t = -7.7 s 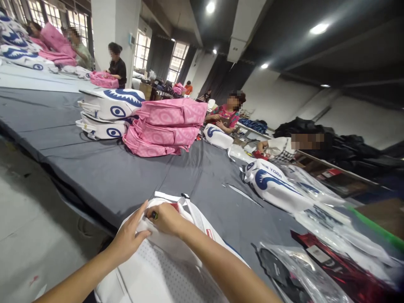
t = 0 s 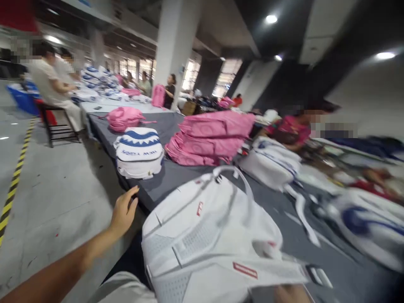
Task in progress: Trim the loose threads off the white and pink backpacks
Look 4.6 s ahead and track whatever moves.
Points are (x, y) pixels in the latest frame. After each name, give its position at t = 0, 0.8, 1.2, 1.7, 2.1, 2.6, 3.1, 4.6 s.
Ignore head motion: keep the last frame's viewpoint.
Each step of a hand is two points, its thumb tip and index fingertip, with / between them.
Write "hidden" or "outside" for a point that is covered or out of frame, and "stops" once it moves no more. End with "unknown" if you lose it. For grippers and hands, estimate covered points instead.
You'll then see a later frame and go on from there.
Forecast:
white shark-print backpack: hidden (206, 253) (197, 246) (200, 232) (198, 233) (194, 239) (196, 239) (200, 218)
green pen-shaped thread trimmer: hidden hidden outside (243, 290) (241, 290) (239, 290) (239, 285) outside
left hand: (142, 207)/(146, 198) (230, 252)/(241, 257) (257, 286)/(251, 263) (233, 257)/(225, 234) (235, 257)/(229, 234) (231, 250)/(227, 229) (234, 228)/(230, 213) (222, 255)/(227, 253)

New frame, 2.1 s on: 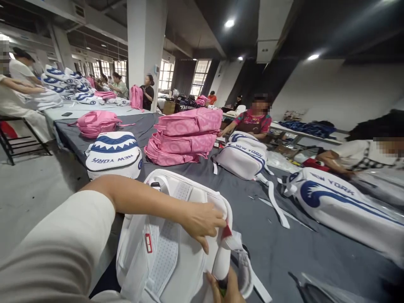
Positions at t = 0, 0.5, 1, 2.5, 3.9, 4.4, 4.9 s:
white shark-print backpack: (174, 240) (171, 247) (173, 247) (176, 222) (178, 218) (177, 216) (176, 213)
green pen-shaped thread trimmer: (221, 291) (219, 291) (220, 285) outside (234, 275) (232, 275) (234, 284)
left hand: (210, 259)/(204, 235) (205, 252)/(201, 230) (207, 227)/(204, 212) (200, 258)/(204, 255) (204, 250)/(202, 253) stops

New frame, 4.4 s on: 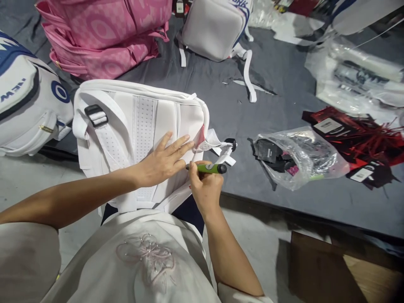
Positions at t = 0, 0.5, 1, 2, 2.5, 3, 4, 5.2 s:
white shark-print backpack: (140, 143) (138, 141) (139, 141) (144, 135) (144, 136) (139, 161) (141, 166) (162, 235)
green pen-shaped thread trimmer: (207, 168) (209, 173) (201, 154) (206, 163) (206, 169) (201, 168) (202, 161) (178, 187)
left hand: (179, 162)/(178, 165) (179, 162)/(177, 164) (176, 161)/(180, 164) (176, 161)/(179, 162) (177, 162)/(178, 162) (175, 161)/(179, 161) (179, 162)/(178, 158) (138, 163)/(147, 157)
right hand: (190, 163)/(189, 167) (193, 167)/(192, 166) (185, 157)/(190, 169) (190, 159)/(189, 163) (191, 164)/(191, 164) (189, 162)/(187, 165) (192, 154)/(189, 161) (167, 179)/(155, 169)

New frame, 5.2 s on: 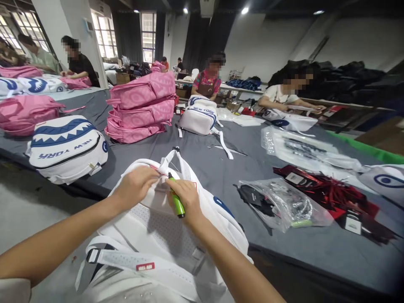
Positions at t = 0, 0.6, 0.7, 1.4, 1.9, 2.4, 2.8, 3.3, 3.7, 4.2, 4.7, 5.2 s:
white shark-print backpack: (164, 236) (169, 219) (171, 218) (166, 212) (165, 207) (167, 205) (166, 204) (165, 202) (166, 201) (170, 203) (167, 206) (166, 206)
green pen-shaped thread trimmer: (176, 197) (175, 199) (179, 198) (174, 189) (173, 187) (175, 190) (177, 190) (177, 188) (176, 190) (171, 186) (168, 186) (166, 186)
left hand: (154, 180)/(159, 179) (163, 185)/(169, 154) (160, 189)/(171, 156) (163, 184)/(176, 161) (165, 178)/(175, 160) (166, 179)/(175, 159) (166, 178)/(175, 160) (167, 177)/(174, 159) (168, 180)/(175, 158) (161, 175)/(173, 160) (160, 176)/(170, 160) (160, 176)/(170, 160)
right hand: (169, 192)/(163, 183) (164, 200)/(163, 189) (170, 195)/(170, 182) (167, 191)/(165, 186) (170, 189)/(167, 187) (172, 190)/(168, 187) (174, 190)/(170, 186) (174, 189)/(171, 185) (173, 189)/(169, 188) (168, 186)/(164, 183) (164, 184)/(162, 184) (163, 185)/(161, 184)

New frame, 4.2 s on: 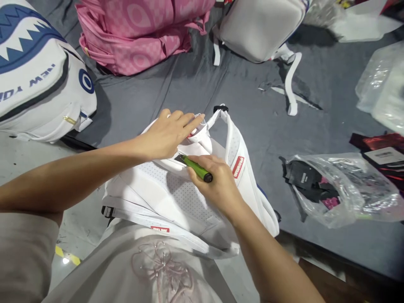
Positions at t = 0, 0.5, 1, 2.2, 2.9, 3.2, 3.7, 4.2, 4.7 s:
white shark-print backpack: (189, 189) (186, 191) (183, 191) (186, 193) (194, 195) (197, 195) (199, 198) (201, 199) (208, 200)
green pen-shaped thread trimmer: (196, 167) (191, 168) (187, 166) (190, 167) (175, 166) (178, 166) (174, 167) (161, 175) (162, 165)
left hand: (179, 143)/(204, 117) (177, 144)/(198, 117) (177, 144)/(197, 116) (174, 144)/(195, 117) (163, 157)/(186, 114) (158, 151)/(183, 113) (153, 146)/(183, 116) (147, 144)/(179, 111) (145, 145)/(171, 107)
right hand: (190, 168)/(184, 160) (184, 165)/(180, 161) (182, 166)/(179, 161) (183, 166)/(180, 161) (168, 165)/(166, 159) (171, 165)/(168, 156) (167, 168)/(165, 164) (157, 175)/(154, 171) (156, 166)/(153, 159)

